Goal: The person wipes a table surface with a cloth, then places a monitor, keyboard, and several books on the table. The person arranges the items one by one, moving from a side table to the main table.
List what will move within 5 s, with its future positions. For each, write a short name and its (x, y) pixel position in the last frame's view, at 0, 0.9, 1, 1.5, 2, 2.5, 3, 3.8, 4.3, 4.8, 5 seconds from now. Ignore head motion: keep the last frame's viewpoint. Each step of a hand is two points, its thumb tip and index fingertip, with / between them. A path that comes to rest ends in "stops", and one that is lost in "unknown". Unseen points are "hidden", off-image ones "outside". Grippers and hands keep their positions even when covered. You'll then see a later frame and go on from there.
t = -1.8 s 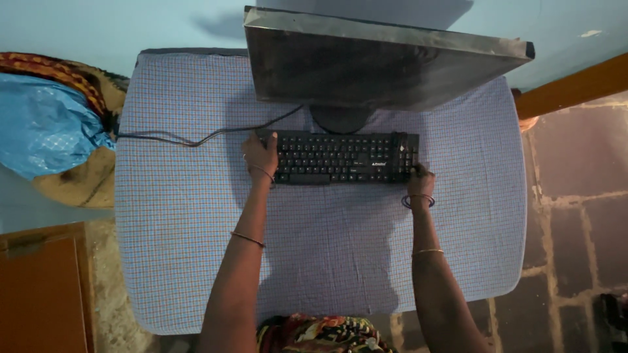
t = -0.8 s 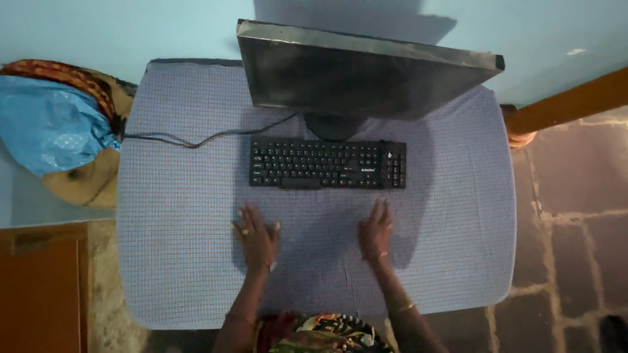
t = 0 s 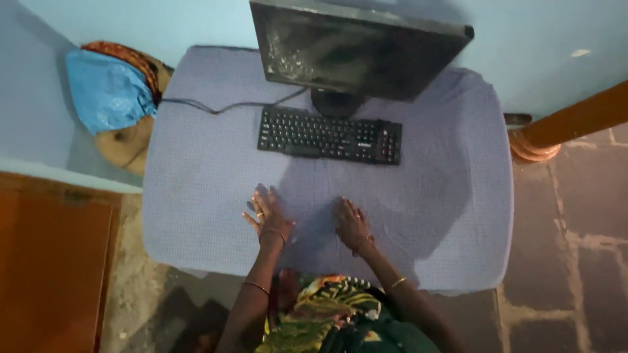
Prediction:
left hand: (293, 222)/(267, 190) (299, 259)/(277, 217) (297, 259)/(279, 214) (298, 242)/(280, 201) (319, 233)/(303, 198) (371, 271)/(367, 231) (418, 345)/(437, 315) outside outside outside outside
right hand: (339, 228)/(336, 205) (374, 262)/(377, 234) (377, 263)/(377, 236) (381, 276)/(396, 256) (409, 342)/(433, 338) outside outside outside outside outside outside

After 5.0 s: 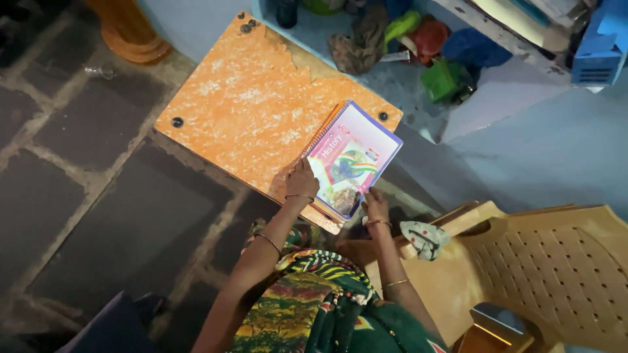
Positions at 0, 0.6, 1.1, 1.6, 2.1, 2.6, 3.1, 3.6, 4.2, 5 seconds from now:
pink History textbook: (351, 160) (354, 168) (348, 177) (320, 168) (233, 189) (134, 239) (48, 317) outside outside outside
left hand: (314, 180)/(303, 159) (321, 183)/(314, 176) (328, 195)/(320, 183) (295, 203)/(293, 194) (220, 239)/(214, 227) (136, 298)/(127, 291) outside outside outside outside
right hand: (366, 191)/(368, 186) (369, 194)/(371, 190) (368, 198)/(367, 197) (344, 192)/(344, 189) (259, 203)/(258, 199) (150, 249)/(149, 245) (42, 329)/(46, 323) outside outside outside

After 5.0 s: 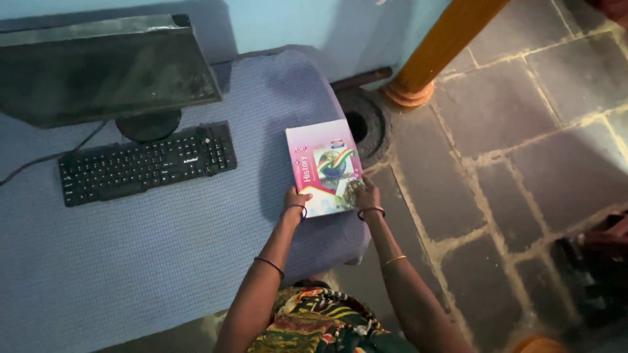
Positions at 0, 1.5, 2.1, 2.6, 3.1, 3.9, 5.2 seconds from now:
pink History textbook: (325, 168) (314, 139) (314, 131) stops
left hand: (312, 196)/(304, 190) (309, 199)/(298, 173) (307, 236)/(317, 218) (318, 266)/(328, 233) (353, 318)/(372, 293) outside outside
right hand: (352, 184)/(359, 172) (337, 194)/(352, 170) (334, 245)/(356, 230) (351, 292)/(377, 291) outside outside outside

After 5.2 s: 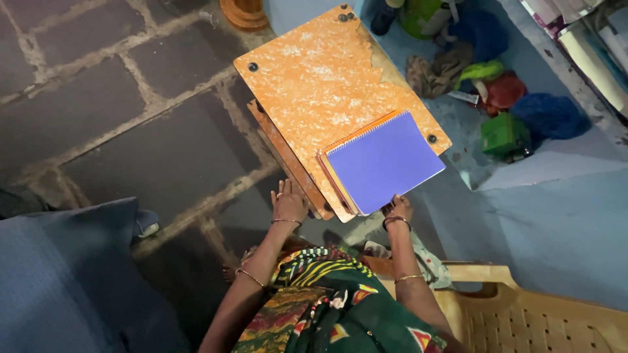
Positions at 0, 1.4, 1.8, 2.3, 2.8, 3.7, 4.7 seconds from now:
purple spiral notebook: (386, 163) (357, 150) (321, 174) (238, 173) (107, 186) outside outside
left hand: (305, 198)/(292, 178) (263, 336)/(267, 303) outside outside outside outside outside
right hand: (397, 188)/(397, 187) (364, 188)/(368, 176) (334, 209)/(336, 195) (267, 200)/(268, 185) (159, 202)/(152, 184) outside outside

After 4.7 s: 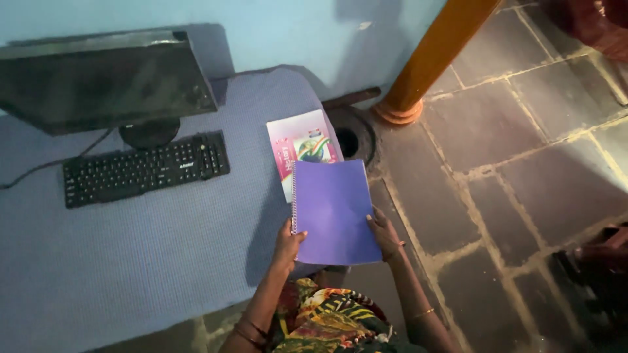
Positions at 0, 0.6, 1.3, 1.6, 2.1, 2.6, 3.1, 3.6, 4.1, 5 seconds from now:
purple spiral notebook: (335, 212) (305, 158) (295, 136) (294, 130) (294, 132) (294, 132) stops
left hand: (306, 232)/(302, 217) (291, 199)/(284, 186) (284, 178)/(280, 171) (284, 174)/(278, 166) (283, 177)/(278, 173) (283, 194)/(270, 187) (287, 211)/(268, 185) (285, 216)/(281, 197) (286, 215)/(281, 199) (288, 203)/(283, 189)
right hand: (367, 216)/(366, 204) (341, 184)/(344, 170) (344, 166)/(343, 154) (344, 157)/(340, 148) (343, 163)/(341, 155) (338, 206)/(350, 188) (325, 223)/(336, 202) (360, 238)/(375, 229) (387, 283)/(400, 280) (387, 322)/(398, 328)

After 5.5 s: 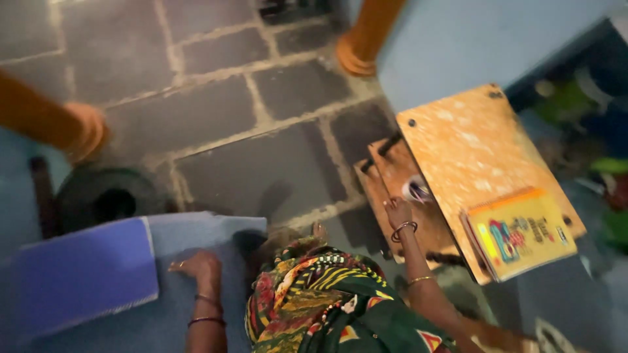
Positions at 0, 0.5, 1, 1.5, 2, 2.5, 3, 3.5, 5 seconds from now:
yellow Tea shop notebook: (521, 234) (521, 234) (521, 234) (521, 234) outside outside outside outside (448, 155)
left hand: (208, 255)/(191, 257) (230, 237)/(218, 244) (329, 243)/(323, 240) (423, 243)/(421, 234) (448, 239)/(444, 232) (452, 240)/(447, 233) (455, 242)/(449, 235) (475, 230)/(466, 229) (374, 208)/(375, 198)
right hand: (382, 198)/(389, 195) (420, 219)/(427, 215) (508, 277)/(515, 273) (536, 284)/(539, 292) (524, 265)/(528, 267) (534, 274)/(537, 272) (556, 285)/(565, 284) (532, 277)/(541, 270) (437, 193)/(436, 183)

